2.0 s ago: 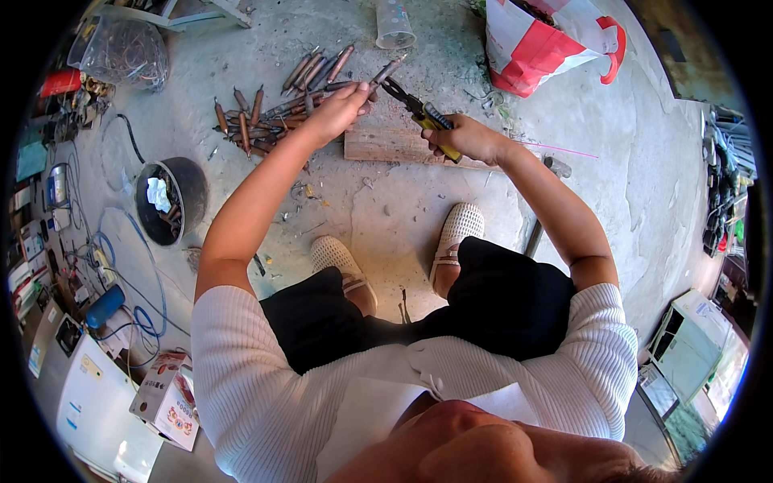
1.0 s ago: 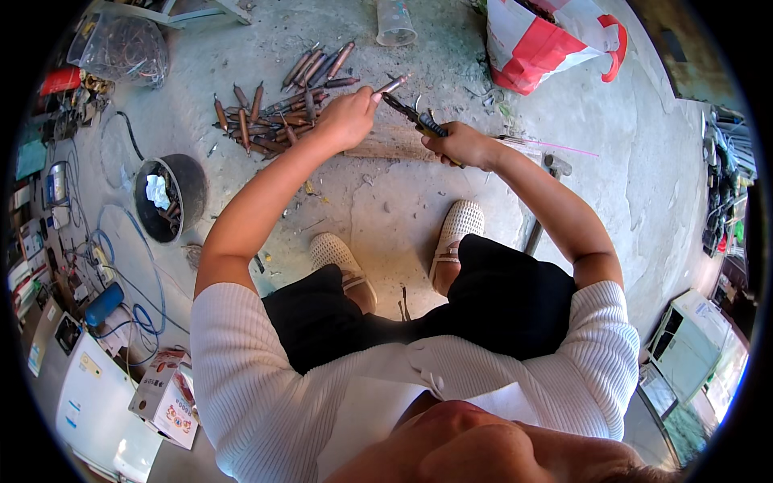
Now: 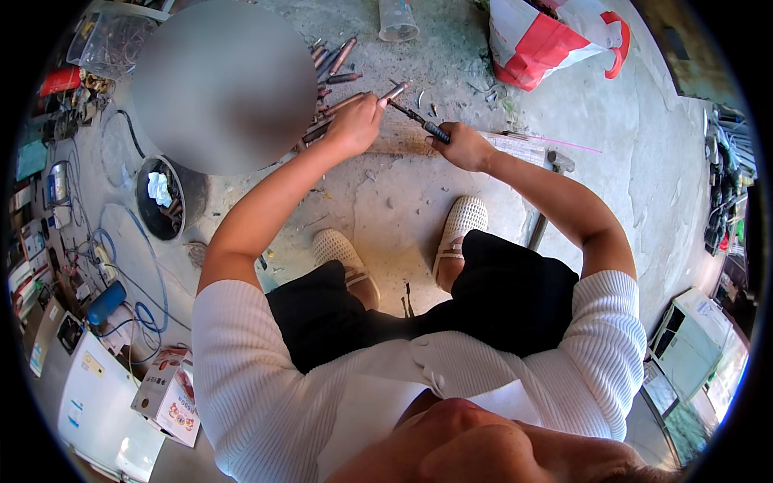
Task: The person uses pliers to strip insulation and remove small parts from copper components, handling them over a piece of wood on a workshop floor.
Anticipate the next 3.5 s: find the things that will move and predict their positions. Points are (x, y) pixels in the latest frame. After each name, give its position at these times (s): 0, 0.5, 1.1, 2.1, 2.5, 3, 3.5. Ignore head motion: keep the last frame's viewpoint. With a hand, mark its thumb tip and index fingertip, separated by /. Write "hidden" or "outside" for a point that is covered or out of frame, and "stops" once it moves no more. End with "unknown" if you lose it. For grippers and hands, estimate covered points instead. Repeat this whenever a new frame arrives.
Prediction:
yellow and black pliers: (426, 126) (436, 97) (434, 88) (485, 110) (468, 109) (454, 105) (438, 88)
copper filter tube: (386, 97) (389, 82) (361, 65) (347, 7) (335, 26) (335, 29) (375, 42)
clear plastic cup: (397, 19) (397, 19) (397, 19) (386, 22) (378, 53) (374, 57) (378, 65)
left hand: (384, 101)/(372, 109) (389, 92)/(379, 103) (360, 69)/(366, 85) (368, 32)/(349, 27) (359, 52)/(338, 49) (363, 55)/(334, 55) (362, 52)/(352, 46)
right hand: (428, 142)/(442, 143) (448, 108)/(453, 101) (442, 111)/(448, 103) (487, 132)/(489, 127) (469, 131)/(474, 126) (455, 127)/(459, 126) (436, 111)/(442, 109)

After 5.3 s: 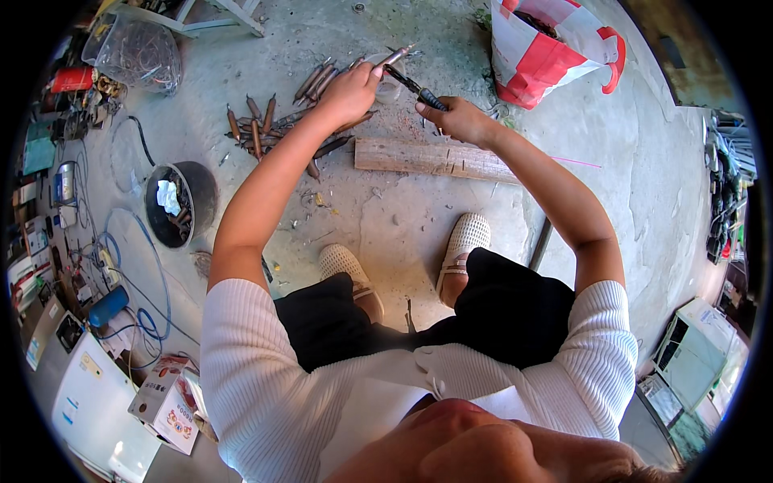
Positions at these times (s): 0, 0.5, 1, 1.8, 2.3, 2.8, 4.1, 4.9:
yellow and black pliers: (424, 94) (424, 93) (430, 88) (428, 76) (432, 71) (425, 76) (429, 95) (423, 96)
copper filter tube: (386, 62) (386, 58) (383, 62) (380, 57) (383, 53) (377, 49) (386, 62) (386, 63)
left hand: (380, 69)/(371, 76) (380, 66)/(371, 71) (381, 73)/(371, 80) (378, 84)/(369, 80) (380, 81)/(368, 79) stops
right hand: (416, 108)/(436, 125) (417, 105)/(431, 115) (429, 101)/(443, 94) (442, 88)/(446, 76) (449, 83)/(448, 70) (432, 94)/(445, 81) (417, 108)/(435, 123) (419, 114)/(434, 128)

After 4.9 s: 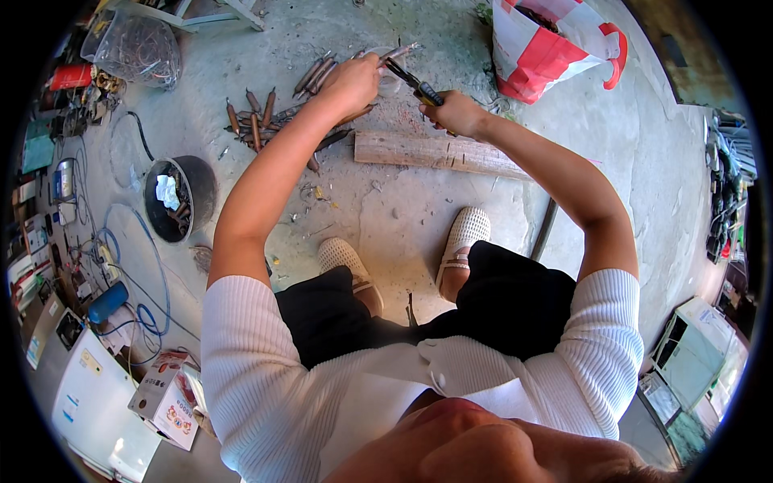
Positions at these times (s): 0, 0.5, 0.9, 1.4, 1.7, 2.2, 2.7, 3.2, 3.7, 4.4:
yellow and black pliers: (423, 89) (423, 90) (424, 90) (423, 89) (438, 87) (406, 94) (409, 90) (412, 93) (414, 97) (432, 95)
copper filter tube: (386, 57) (384, 53) (387, 51) (387, 50) (397, 45) (367, 60) (373, 53) (379, 56) (380, 57) (397, 54)
left hand: (379, 71)/(371, 68) (376, 65)/(366, 64) (378, 65)/(367, 63) (381, 70)/(368, 64) (404, 82)/(401, 94) (423, 82)/(422, 92) (440, 93)/(438, 109) (435, 97)/(431, 113) (433, 101)/(430, 113) (410, 83)/(383, 69)
right hand: (419, 108)/(434, 121) (414, 106)/(430, 119) (413, 102)/(426, 117) (419, 103)/(431, 114) (426, 101)/(435, 113) (406, 118)/(409, 121) (409, 120)/(413, 124) (412, 120)/(417, 122) (417, 120)/(427, 119) (429, 110)/(442, 118)

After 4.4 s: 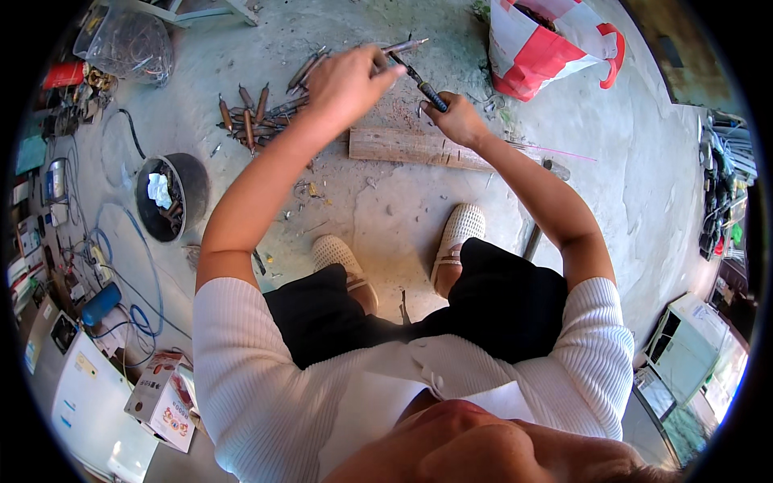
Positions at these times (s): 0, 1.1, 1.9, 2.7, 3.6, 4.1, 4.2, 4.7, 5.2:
yellow and black pliers: (426, 91) (422, 74) (432, 75) (432, 73) (431, 70) (427, 57) (428, 58) (419, 53) (414, 52)
copper filter tube: (391, 50) (375, 43) (371, 52) (376, 52) (377, 53) (378, 45) (379, 45) (378, 48) (377, 53)
left hand: (405, 78)/(377, 65) (365, 60)/(352, 60) (360, 67)/(349, 64) (364, 67)/(353, 63) (367, 61)/(359, 63) (365, 53)/(362, 55) (368, 53)/(363, 54) (366, 63)/(359, 63) (373, 71)/(361, 67)
right hand: (423, 106)/(436, 114) (425, 89)/(437, 88) (424, 90)/(436, 101) (420, 86)/(437, 97) (420, 89)/(430, 88) (429, 81)/(439, 71) (431, 81)/(440, 70) (435, 80)/(445, 54) (440, 80)/(445, 48)

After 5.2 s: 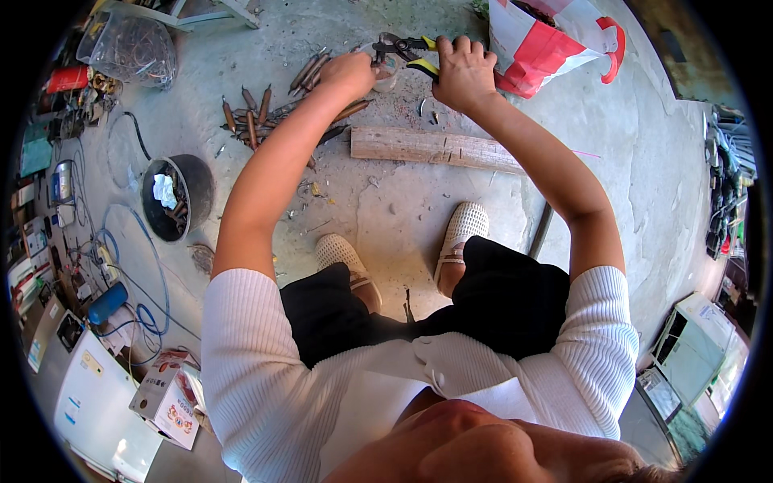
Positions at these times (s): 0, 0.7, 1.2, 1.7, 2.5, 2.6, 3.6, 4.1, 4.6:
yellow and black pliers: (415, 52) (410, 50) (429, 55) (423, 75) (456, 95) (456, 97) (434, 143) (418, 137) (420, 127)
copper filter tube: (379, 53) (380, 50) (376, 48) (377, 49) outside outside hidden hidden hidden
dark grey filter tube: hidden hidden hidden hidden hidden hidden (316, 101) (322, 85) (372, 80)
left hand: (375, 71)/(364, 67) (374, 63)/(360, 62) (368, 60)/(356, 57) (366, 60)/(360, 52) (498, 5)/(481, 11) outside (328, 111)/(307, 110) (316, 88)/(328, 93) (369, 97)/(359, 84)
right hand: (442, 79)/(446, 47) (436, 77)/(444, 44) (417, 76)/(435, 53) (404, 81)/(414, 83) (443, 99)/(446, 101) (438, 101)/(442, 103) (424, 158)/(433, 158) (414, 156)/(415, 158) (411, 150)/(411, 141)

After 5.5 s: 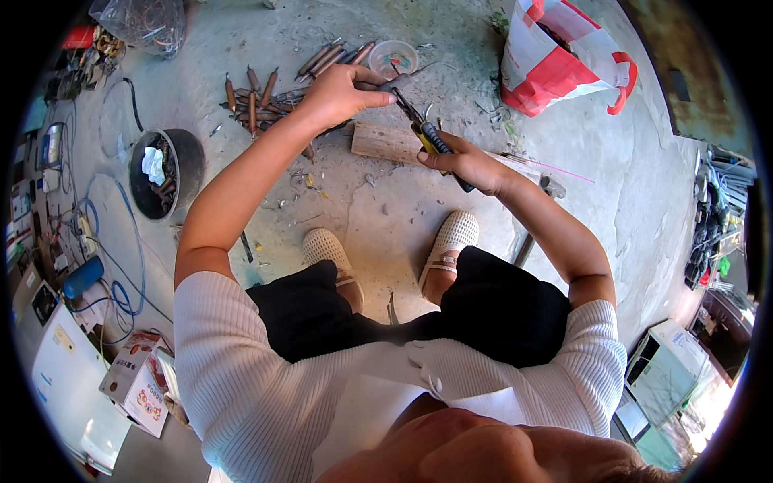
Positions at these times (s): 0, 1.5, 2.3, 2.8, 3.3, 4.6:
yellow and black pliers: (429, 135) (430, 142) (446, 136) (421, 139) (419, 150) (425, 171)
dark grey filter tube: (391, 85) (391, 92) (432, 86) (404, 90) (409, 109) (419, 130)
left hand: (391, 101)/(379, 87) (397, 106)/(385, 90) (440, 184)/(424, 161) (449, 200)/(427, 170) (448, 210)/(421, 161) (440, 226)/(424, 196)
right hand: (418, 157)/(419, 150) (417, 162)/(422, 163) (435, 151)/(432, 154) (413, 148)/(405, 144) (411, 170)/(404, 157) (420, 185)/(415, 179)

